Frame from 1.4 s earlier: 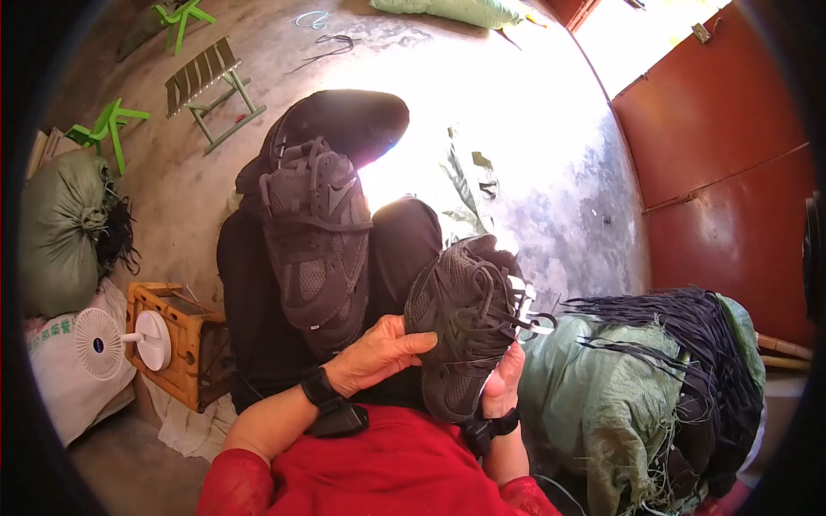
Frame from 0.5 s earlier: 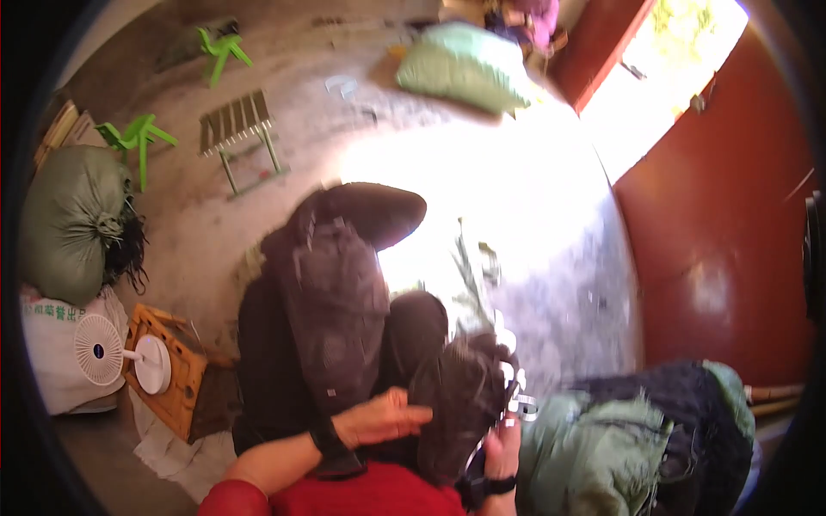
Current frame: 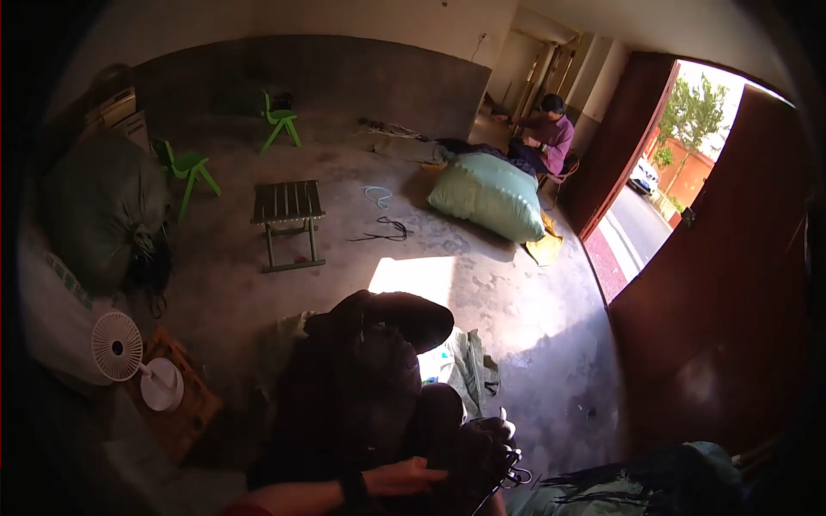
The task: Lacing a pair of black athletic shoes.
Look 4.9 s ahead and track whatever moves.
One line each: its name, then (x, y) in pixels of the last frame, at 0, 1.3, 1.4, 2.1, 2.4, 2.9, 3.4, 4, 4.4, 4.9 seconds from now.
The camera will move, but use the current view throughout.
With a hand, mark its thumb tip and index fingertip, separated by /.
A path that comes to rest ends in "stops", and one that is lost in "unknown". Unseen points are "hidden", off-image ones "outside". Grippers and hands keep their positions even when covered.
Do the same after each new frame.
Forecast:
black laced shoe upper: (475, 462) (464, 417) (463, 411) (440, 420) (442, 421) (444, 422) (446, 421) (459, 425) stops
black laced shoe upper: hidden (497, 472) (496, 472) (485, 468) (483, 474) (479, 475) (481, 473) (486, 472) (488, 472) (489, 466)
left hand: (452, 471)/(425, 481) (417, 407)/(441, 409) (420, 400)/(447, 403) (400, 399)/(425, 399) (401, 399)/(430, 402) (402, 400)/(428, 401) (404, 401)/(428, 400) (424, 413)/(438, 410) stops
right hand: (488, 450)/(484, 441) (518, 477)/(500, 465) (517, 479)/(503, 467) (512, 469)/(499, 455) (508, 476)/(499, 461) (498, 476)/(490, 463) (482, 477)/(471, 466) (470, 484)/(462, 475) (476, 487)/(463, 478) (482, 481)/(476, 474)

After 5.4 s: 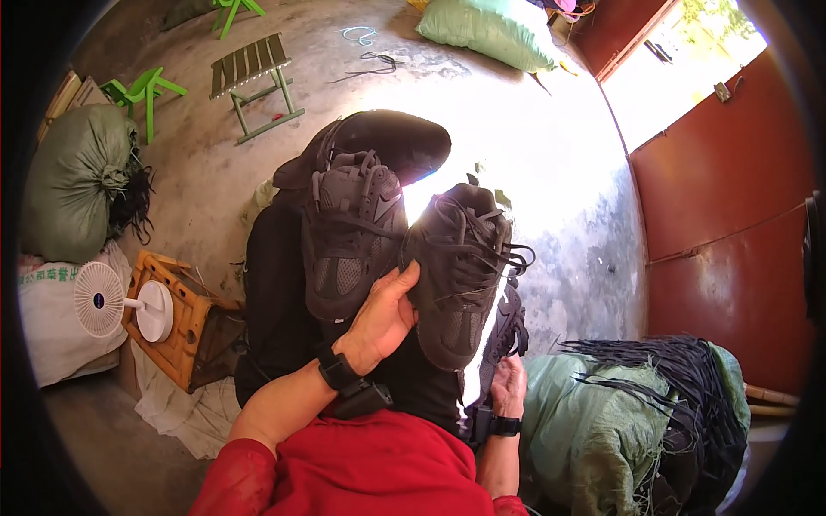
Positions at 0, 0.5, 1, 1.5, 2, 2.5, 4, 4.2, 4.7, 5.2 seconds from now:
black laced shoe upper: (458, 275) (453, 273) (460, 287) (459, 284) (460, 282) (464, 283) (463, 255) (473, 275) (476, 265) (476, 263)
left hand: (413, 262)/(432, 259) (405, 256)/(430, 256) (415, 268)/(439, 268) (404, 348)/(421, 331) unknown
right hand: (509, 356)/(507, 348) (511, 347)/(501, 333) (499, 309)/(466, 287) (495, 306)/(466, 285) (495, 305)/(469, 288) (501, 306)/(474, 286) (500, 306)/(470, 289) (494, 311)/(469, 300) (498, 303)/(473, 295) (498, 302)/(473, 292)

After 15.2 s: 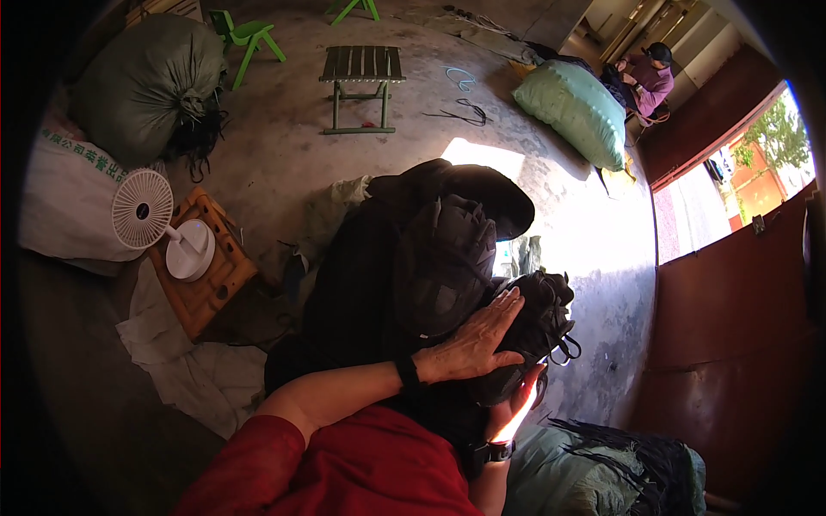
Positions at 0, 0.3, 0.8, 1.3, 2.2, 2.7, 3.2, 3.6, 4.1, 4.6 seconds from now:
black laced shoe upper: (532, 330) (532, 331) (532, 330) (532, 330) (530, 328) (526, 331) (505, 324) (508, 328) stops
right hand: (544, 367)/(525, 346) (543, 367)/(524, 349) (543, 368)/(524, 349) (543, 367)/(523, 351) (542, 367)/(523, 350) (537, 372)/(517, 353) (527, 362)/(512, 345) (532, 363)/(515, 347) stops

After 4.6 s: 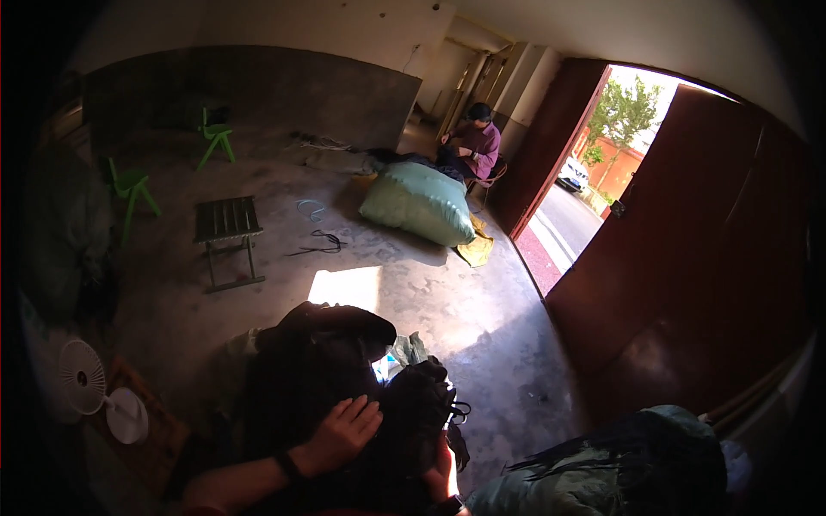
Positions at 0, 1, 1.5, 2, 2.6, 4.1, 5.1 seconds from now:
black laced shoe upper: (413, 415) (431, 418) (431, 418) (434, 419) (437, 421) (446, 422) (435, 419)
black shoelace: hidden hidden hidden hidden (356, 377) (344, 512) (431, 319)
left hand: (359, 432)/(374, 415) (332, 462)/(340, 445) (329, 375)/(333, 366) (355, 396)/(352, 381) (359, 376)/(351, 371) outside (395, 321)/(393, 292)
right hand: (447, 434)/(424, 429) (461, 435)/(439, 428) (460, 437)/(440, 430) (439, 447)/(440, 433) (458, 443)/(442, 437) (472, 448)/(450, 444) (458, 441)/(441, 432)

